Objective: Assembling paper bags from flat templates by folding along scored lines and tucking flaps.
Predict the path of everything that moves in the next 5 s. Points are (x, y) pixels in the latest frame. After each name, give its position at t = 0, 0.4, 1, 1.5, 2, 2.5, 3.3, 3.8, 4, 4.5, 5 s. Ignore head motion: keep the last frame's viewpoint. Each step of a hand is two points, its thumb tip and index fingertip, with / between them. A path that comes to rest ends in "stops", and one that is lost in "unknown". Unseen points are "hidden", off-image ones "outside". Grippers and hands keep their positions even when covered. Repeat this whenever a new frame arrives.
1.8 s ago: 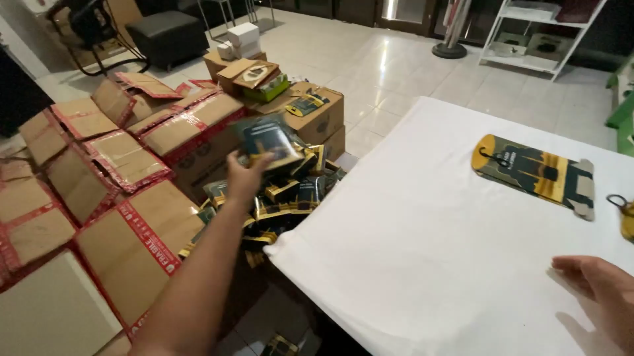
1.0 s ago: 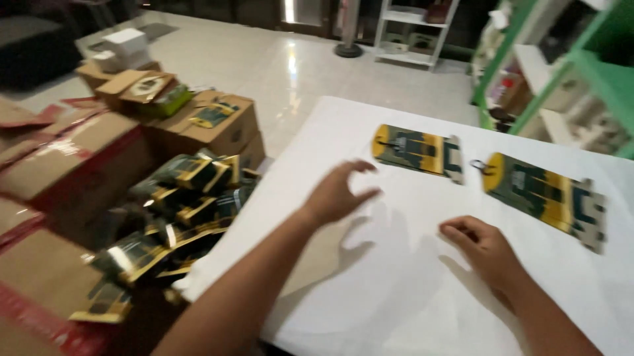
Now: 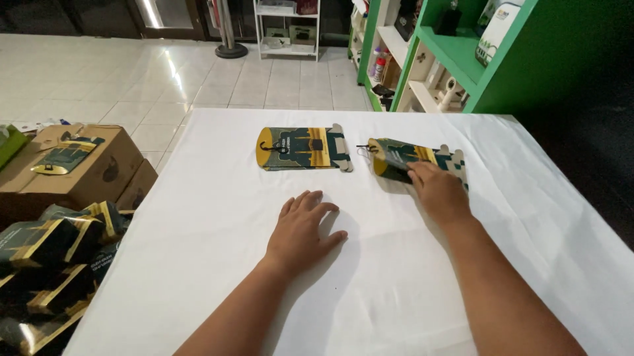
green and gold paper gift bag with black cord: (414, 163) (411, 165) (321, 185) (325, 211) (331, 187) (332, 198) (325, 203) (329, 201) (332, 203) (329, 207) (330, 209)
left hand: (343, 234)/(336, 211) (343, 235)/(336, 211) (276, 175)/(302, 180) (300, 185)/(305, 192) (303, 192)/(309, 174) (313, 201)/(317, 179) (350, 248)/(304, 163) (349, 231)/(309, 169) (351, 235)/(308, 166) (317, 206)/(313, 191) (309, 200)/(312, 195)
right hand: (410, 172)/(409, 168) (413, 185)/(410, 181) (364, 182)/(367, 171) (349, 209)/(340, 198) (358, 189)/(348, 192) (343, 207)/(343, 171) (339, 259)/(331, 176) (349, 218)/(351, 190) (349, 214)/(350, 185) (346, 216)/(350, 192) (373, 197)/(372, 192)

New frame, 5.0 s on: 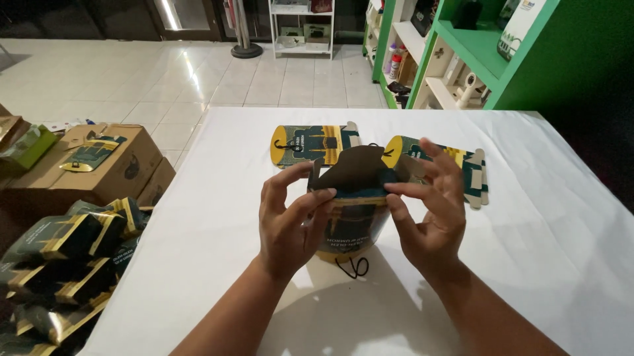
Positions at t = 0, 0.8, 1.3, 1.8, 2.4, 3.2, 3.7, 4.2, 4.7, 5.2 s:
green and gold paper gift bag with black cord: (351, 206) (349, 200) (356, 198) (357, 199) (353, 199) (362, 185) (374, 185) (365, 190) stops
left hand: (325, 198)/(329, 193) (363, 226)/(366, 206) (359, 217)/(361, 198) (356, 221)/(354, 215) (345, 221)/(341, 214) (331, 203)/(333, 167) (358, 224)/(373, 203) (363, 226)/(368, 206) (370, 233)/(362, 207) (372, 230)/(361, 211)
right hand: (391, 195)/(390, 190) (372, 221)/(387, 197) (365, 220)/(374, 198) (376, 213)/(376, 208) (361, 218)/(362, 209) (386, 199)/(390, 184) (380, 214)/(381, 193) (371, 224)/(383, 205) (382, 231)/(382, 209) (372, 229)/(373, 214)

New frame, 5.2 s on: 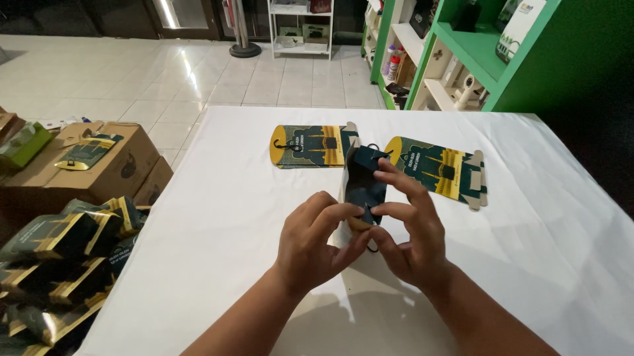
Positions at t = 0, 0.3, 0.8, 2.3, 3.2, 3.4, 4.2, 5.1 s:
green and gold paper gift bag with black cord: (364, 191) (362, 188) (367, 201) (366, 201) (354, 202) (351, 200) (355, 186) (353, 188)
left hand: (371, 230)/(360, 211) (365, 221)/(348, 196) (342, 215)/(354, 196) (353, 225)/(337, 218) (364, 221)/(361, 203) (358, 219)/(357, 207) (330, 207)/(334, 179) (367, 248)/(344, 187)
right hand: (371, 230)/(372, 214) (383, 228)/(385, 199) (377, 211)/(372, 200) (361, 221)/(365, 201) (368, 211)/(363, 198) (361, 221)/(360, 194) (381, 204)/(383, 177) (359, 227)/(375, 187)

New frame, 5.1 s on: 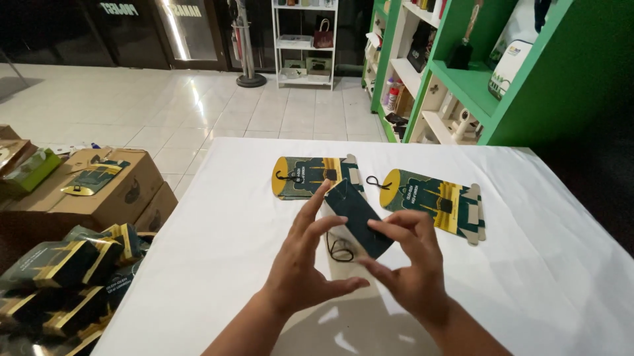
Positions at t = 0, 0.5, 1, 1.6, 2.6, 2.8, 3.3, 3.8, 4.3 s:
green and gold paper gift bag with black cord: (354, 222) (365, 253) (349, 239) (358, 244) (351, 237) (349, 236) (359, 244) (357, 244) (377, 208)
left hand: (368, 282)/(345, 221) (364, 300)/(363, 258) (357, 282)/(344, 235) (358, 285)/(350, 250) (370, 276)/(343, 228) (364, 275)/(316, 194) (361, 267)/(348, 229) (345, 256)/(353, 224) (349, 237)/(346, 219)
right hand: (360, 260)/(375, 221) (385, 247)/(384, 222) (366, 262)/(367, 215) (367, 249)/(368, 230) (345, 281)/(371, 213) (363, 263)/(373, 214) (363, 265)/(368, 230) (363, 259)/(363, 227) (388, 221)/(399, 195)

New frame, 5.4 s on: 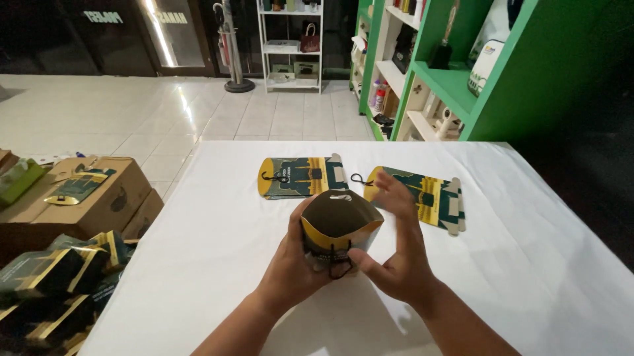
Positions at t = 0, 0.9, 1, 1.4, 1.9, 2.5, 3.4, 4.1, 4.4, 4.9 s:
green and gold paper gift bag with black cord: (340, 230) (337, 233) (336, 234) (336, 233) (336, 235) (338, 238) (340, 233) (324, 247) (330, 253) (342, 240)
left hand: (348, 266)/(316, 199) (346, 266)/(317, 195) (347, 266)/(316, 196) (347, 263)/(311, 196) (342, 258)/(312, 215) (325, 238)/(326, 228) (318, 228)/(291, 210) (320, 251)/(327, 214) (337, 252)/(338, 219) (330, 241)/(333, 228)
right hand: (353, 249)/(369, 196) (378, 179)/(383, 177) (391, 149)/(398, 153) (361, 197)/(355, 199) (365, 236)/(363, 208) (363, 242)/(352, 220) (375, 240)/(392, 196) (342, 274)/(341, 237) (345, 270)/(349, 229) (374, 246)/(354, 221)

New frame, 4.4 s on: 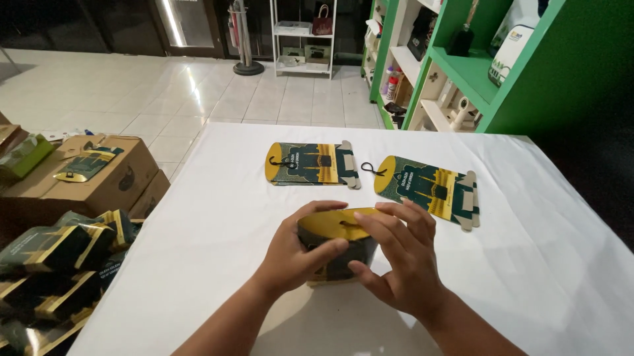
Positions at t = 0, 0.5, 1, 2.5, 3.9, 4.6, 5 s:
green and gold paper gift bag with black cord: (337, 243) (350, 230) (349, 232) (348, 233) (352, 217) (362, 214) (347, 208)
left hand: (345, 242)/(347, 209) (337, 231)/(342, 217) (329, 223)/(345, 219) (357, 250)/(351, 229) (337, 225)/(324, 192) (354, 232)/(332, 198) (338, 211)/(354, 212)
right hand: (352, 262)/(358, 219) (384, 238)/(364, 211) (391, 225)/(364, 212) (364, 239)/(364, 227) (361, 224)/(372, 203) (368, 222)/(370, 208) (371, 215)/(389, 193)

